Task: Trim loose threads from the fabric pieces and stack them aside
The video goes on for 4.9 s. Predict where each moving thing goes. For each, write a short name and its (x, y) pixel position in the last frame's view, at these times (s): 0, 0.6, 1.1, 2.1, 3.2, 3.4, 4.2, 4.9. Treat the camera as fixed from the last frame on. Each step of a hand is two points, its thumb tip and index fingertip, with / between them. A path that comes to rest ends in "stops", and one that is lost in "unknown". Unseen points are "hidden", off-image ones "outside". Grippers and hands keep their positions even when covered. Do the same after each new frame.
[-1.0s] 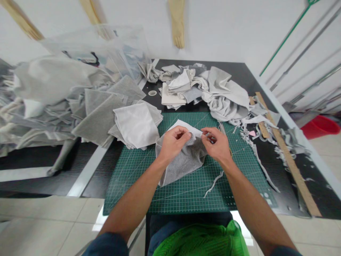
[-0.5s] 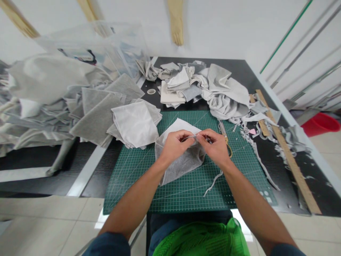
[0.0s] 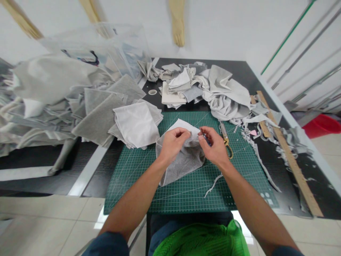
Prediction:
small black thread snips: (207, 138) (203, 139) (203, 140) (206, 138) (216, 135) (222, 134) (200, 146) (202, 144)
left hand: (191, 134)/(190, 136) (193, 135)/(193, 136) (194, 136)/(196, 138) (192, 135)/(193, 138) (194, 141)/(192, 135) (194, 148)/(189, 154) (167, 155)/(172, 154) (189, 146)/(190, 146)
right hand: (200, 138)/(199, 130) (196, 139)/(195, 133) (196, 139)/(194, 134) (198, 138)/(197, 134) (208, 132)/(207, 134) (215, 132)/(212, 131) (200, 149)/(196, 148) (190, 144)/(192, 145)

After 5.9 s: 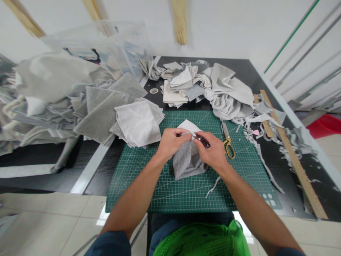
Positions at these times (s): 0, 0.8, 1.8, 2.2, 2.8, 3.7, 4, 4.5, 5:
gray fabric piece with white reverse side: (189, 153) (189, 153) (188, 153) (189, 152) (190, 154) (191, 159) stops
small black thread snips: (203, 141) (203, 142) (203, 140) (205, 140) (208, 138) (210, 141) (213, 139) (204, 140) (204, 140)
left hand: (191, 136)/(193, 137) (192, 138)/(194, 139) (191, 138)/(193, 140) (184, 133)/(186, 131) (185, 136)/(185, 136) (196, 138)/(197, 139) (196, 138)/(197, 139) (194, 135)/(195, 134) (194, 138)/(197, 138)
right hand: (195, 141)/(195, 135) (195, 141)/(193, 136) (197, 141)/(197, 137) (201, 141)/(201, 135) (202, 137)/(202, 133) (199, 138)/(197, 135) (202, 136)/(201, 136) (198, 140)/(195, 134) (197, 141)/(195, 136)

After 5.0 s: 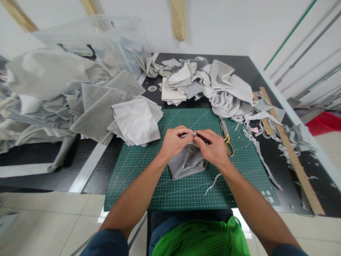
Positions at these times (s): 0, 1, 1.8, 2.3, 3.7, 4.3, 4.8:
gray fabric piece with white reverse side: (188, 158) (188, 158) (188, 151) (190, 151) (189, 146) (186, 146) (181, 145)
small black thread snips: (202, 138) (203, 138) (211, 136) (214, 135) (212, 143) (208, 141) (222, 131)
left hand: (193, 136)/(195, 136) (192, 136)/(195, 138) (183, 125)/(186, 123) (185, 141)/(186, 140) (189, 153)/(185, 153) (165, 135)/(165, 131) (151, 132)/(145, 133)
right hand: (195, 139)/(193, 134) (196, 138)/(193, 137) (201, 138)/(202, 138) (205, 135)/(207, 138) (215, 146)/(211, 145) (199, 150)/(196, 142) (215, 135)/(214, 136)

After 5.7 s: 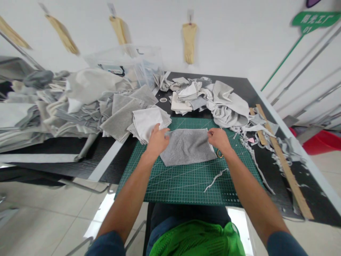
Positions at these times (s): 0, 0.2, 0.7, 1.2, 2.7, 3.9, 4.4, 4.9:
gray fabric piece with white reverse side: (186, 146) (185, 147) (188, 146) (193, 136) (153, 116) (143, 115) stops
small black thread snips: (210, 134) (200, 145) (194, 155) (218, 137) hidden (199, 121) (210, 125) (211, 139)
white fabric piece: (189, 90) (189, 90) (189, 90) (189, 90) (189, 90) (187, 91) (202, 123) (201, 147)
left hand: (168, 136)/(172, 129) (177, 132)/(183, 131) (181, 138)/(182, 137) (179, 133)/(178, 116) (151, 123)/(149, 117) (194, 107)/(193, 97) (199, 139)/(202, 139) (189, 137)/(188, 139)
right hand: (208, 135)/(207, 134) (198, 148)/(198, 149) (196, 157)/(194, 157) (210, 138)/(212, 130) unknown

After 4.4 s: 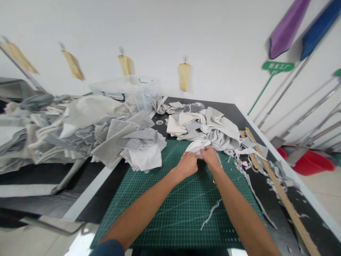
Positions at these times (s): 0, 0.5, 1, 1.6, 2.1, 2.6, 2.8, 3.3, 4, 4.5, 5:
small black thread snips: (205, 149) (207, 164) (197, 167) (208, 164) (203, 164) stops
white fabric piece: (197, 148) (197, 173) (197, 174) (192, 171) (193, 176) (194, 180) stops
left hand: (195, 164)/(198, 164) (184, 162)/(183, 164) (185, 167)/(184, 170) (184, 162)/(184, 160) (192, 160)/(192, 159) (192, 163)/(189, 156) (193, 165)/(192, 157) (190, 156)/(191, 157) (193, 161)/(192, 160) (192, 159)/(191, 160) (195, 163)/(192, 157)
right hand: (201, 151)/(202, 149) (206, 170)/(205, 168) (189, 171)/(197, 169) (206, 169)/(206, 167) (197, 162)/(196, 156) (196, 160)/(195, 162) (196, 160)/(194, 160) (196, 160)/(195, 162) (195, 163)/(194, 158) (195, 162)/(195, 163) (195, 161)/(194, 161)

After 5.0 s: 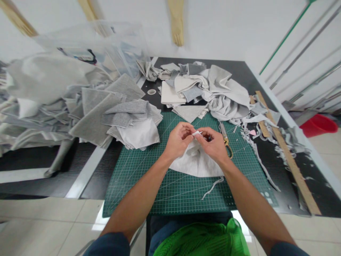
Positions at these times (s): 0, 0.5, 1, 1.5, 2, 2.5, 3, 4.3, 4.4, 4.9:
left hand: (197, 137)/(193, 130) (198, 134)/(198, 135) (193, 131)/(192, 132) (192, 129)/(189, 130) (188, 127)/(186, 128) (191, 130)/(186, 128) (191, 129)/(187, 127) (193, 131)/(191, 129) stops
right hand: (196, 135)/(196, 134) (199, 133)/(197, 134) (203, 134)/(204, 125) (198, 134)/(197, 125) (199, 138)/(200, 129) (200, 134)/(201, 122) (199, 135)/(196, 130) (199, 135)/(197, 131) stops

